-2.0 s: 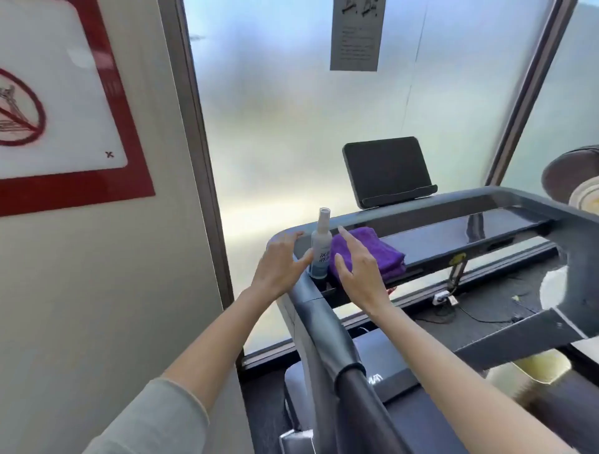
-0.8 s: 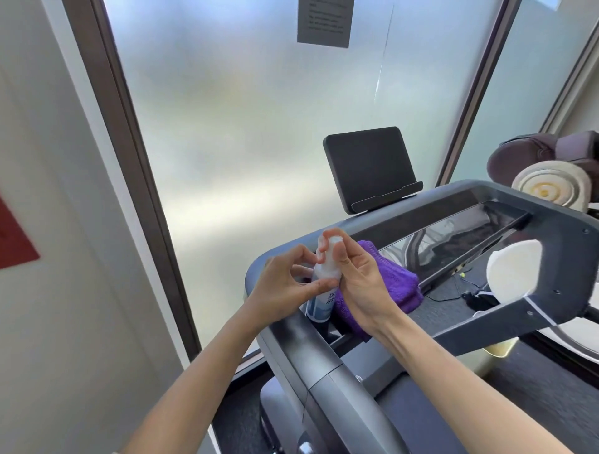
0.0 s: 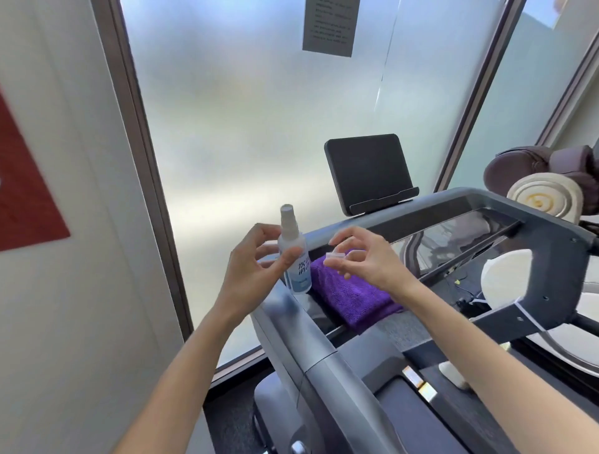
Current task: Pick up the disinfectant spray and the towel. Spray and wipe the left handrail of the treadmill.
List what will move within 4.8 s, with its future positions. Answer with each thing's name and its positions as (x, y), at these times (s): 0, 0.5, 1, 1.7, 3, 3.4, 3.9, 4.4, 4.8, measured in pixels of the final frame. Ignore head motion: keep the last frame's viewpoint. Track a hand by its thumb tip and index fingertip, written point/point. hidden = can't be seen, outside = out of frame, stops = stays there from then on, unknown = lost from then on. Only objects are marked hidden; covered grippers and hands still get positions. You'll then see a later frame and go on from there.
white spray bottle with blue label: (294, 253) (277, 254) (316, 257) (422, 294) (433, 306) (531, 352) outside outside outside
small clear bottle cap: (334, 257) (304, 290) stops
purple towel: (354, 294) (354, 294) (354, 294) (354, 294) (361, 221) (454, 317) hidden hidden hidden
left hand: (301, 246)/(290, 235) (282, 248)/(272, 236) (329, 254)/(313, 235) (342, 262)/(326, 248) (347, 194)/(335, 195) (402, 245)/(379, 241) outside/(503, 450) unknown
right hand: (324, 261)/(329, 249) (305, 292)/(297, 282) (321, 232)/(320, 208) (420, 228)/(414, 230) (430, 227)/(415, 242) (512, 258)/(491, 275) outside outside outside

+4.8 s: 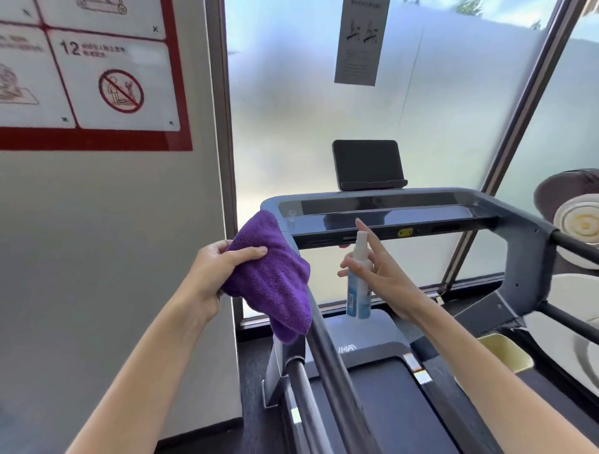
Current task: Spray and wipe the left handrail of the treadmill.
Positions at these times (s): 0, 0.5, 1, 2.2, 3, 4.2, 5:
white spray bottle with blue label: (359, 278) (366, 286) (371, 293) (352, 302) (348, 293) (360, 295) (382, 319)
purple towel: (272, 274) (271, 294) (253, 297) (259, 313) (255, 317) (257, 318) (273, 339)
left hand: (267, 251)/(257, 246) (264, 267)/(252, 263) (254, 277)/(240, 270) (255, 296)/(245, 277) (255, 302)/(243, 282) (256, 301)/(244, 281) (267, 317)/(253, 295)
right hand: (344, 257)/(353, 219) (345, 264)/(359, 231) (352, 291)/(348, 246) (329, 296)/(326, 257) (327, 269)/(330, 257) (345, 289)/(335, 261) (366, 312)/(354, 283)

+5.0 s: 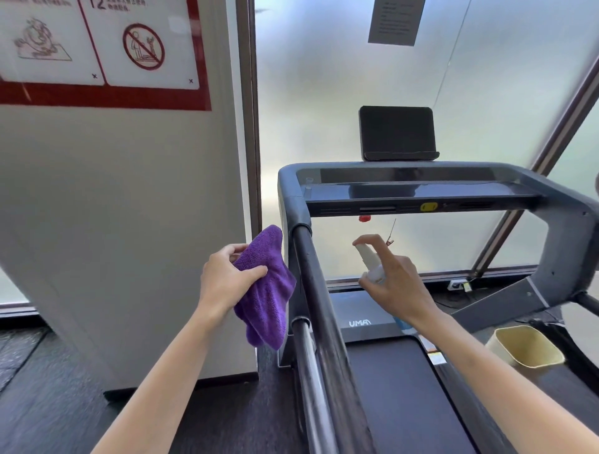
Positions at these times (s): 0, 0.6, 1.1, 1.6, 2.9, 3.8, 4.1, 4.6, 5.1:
white spray bottle with blue label: (382, 283) (400, 321) (432, 373) outside (447, 411) (374, 302) (378, 312) (394, 318) (370, 291)
purple towel: (266, 286) (276, 314) (266, 357) (260, 435) (343, 398) (307, 262) (311, 268) (315, 280) (307, 256)
left hand: (267, 269)/(256, 249) (278, 295)/(264, 269) (268, 331)/(253, 299) (266, 398)/(249, 358) (382, 378)/(310, 333) (329, 245)/(292, 240) (332, 243)/(297, 239) (328, 257)/(303, 235) (324, 240)/(303, 220)
right hand: (367, 275)/(356, 245) (381, 308)/(367, 271) (406, 351)/(396, 304) (445, 428)/(437, 376) (408, 382)/(410, 341) (356, 289)/(354, 253) (359, 298)/(358, 262) (374, 303)/(371, 267) (354, 278)/(353, 245)

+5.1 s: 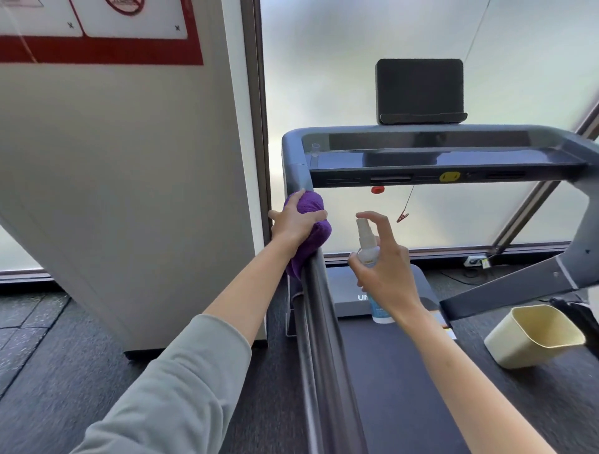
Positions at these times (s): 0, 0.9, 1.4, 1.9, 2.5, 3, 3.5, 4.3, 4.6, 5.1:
white spray bottle with blue label: (373, 270) (422, 360) (416, 354) (390, 301) (408, 337) (455, 448) outside outside outside outside
purple towel: (308, 229) (328, 336) (320, 310) (309, 242) (319, 286) outside outside outside outside outside
left hand: (326, 212)/(305, 189) (357, 337)/(344, 299) (352, 294)/(321, 259) (330, 223)/(306, 202) (339, 278)/(320, 239) (386, 445)/(349, 361) outside/(349, 391) outside outside outside
right hand: (356, 255)/(356, 218) (389, 333)/(395, 294) (389, 332)/(392, 291) (369, 282)/(370, 246) (385, 317)/(389, 275) (414, 407)/(431, 368) outside/(453, 415) outside outside outside

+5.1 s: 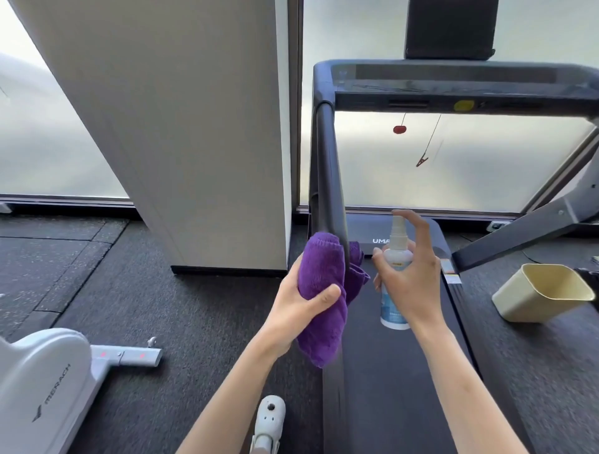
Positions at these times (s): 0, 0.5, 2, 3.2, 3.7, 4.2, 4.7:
white spray bottle with blue label: (397, 273) (393, 244) (365, 167) (401, 261) (405, 278) (328, 282) (253, 276)
purple towel: (326, 295) (327, 231) (324, 134) (323, 275) (322, 318) (231, 276) (199, 243)
left hand: (345, 285)/(331, 255) (346, 198)/(345, 213) (336, 112)/(335, 125) (349, 263)/(329, 254) (332, 305)/(327, 296) (238, 248)/(246, 244) (204, 217)/(220, 219)
right hand: (377, 248)/(394, 214) (374, 222)/(390, 188) (359, 156)/(367, 123) (380, 237)/(398, 206) (386, 254)/(401, 221) (310, 249)/(322, 208) (255, 260)/(269, 225)

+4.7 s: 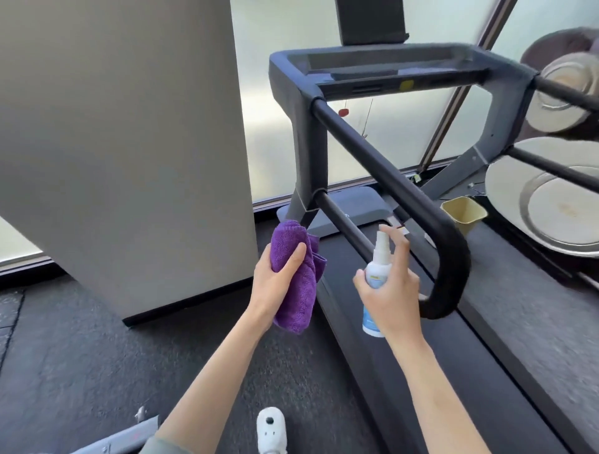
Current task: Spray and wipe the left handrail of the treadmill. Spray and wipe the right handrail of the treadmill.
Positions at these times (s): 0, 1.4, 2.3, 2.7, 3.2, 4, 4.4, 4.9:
white spray bottle with blue label: (378, 285) (309, 223) (330, 255) (333, 270) (347, 289) (343, 262) (341, 258) (339, 267)
purple towel: (296, 273) (271, 178) (282, 192) (283, 199) (290, 209) (325, 202) (325, 205) (329, 210)
left hand: (304, 245)/(298, 242) (283, 167)/(289, 172) (294, 180)/(302, 184) (296, 188)/(303, 191) (303, 197)/(311, 202) (334, 221)/(351, 201) (349, 208)/(353, 207) (349, 215)/(346, 213)
right hand: (363, 269)/(380, 231) (314, 217)/(335, 198) (337, 248)/(362, 236) (340, 265)/(368, 248) (354, 282)/(384, 270) (349, 257)/(374, 235) (346, 251)/(370, 230) (344, 261)/(368, 241)

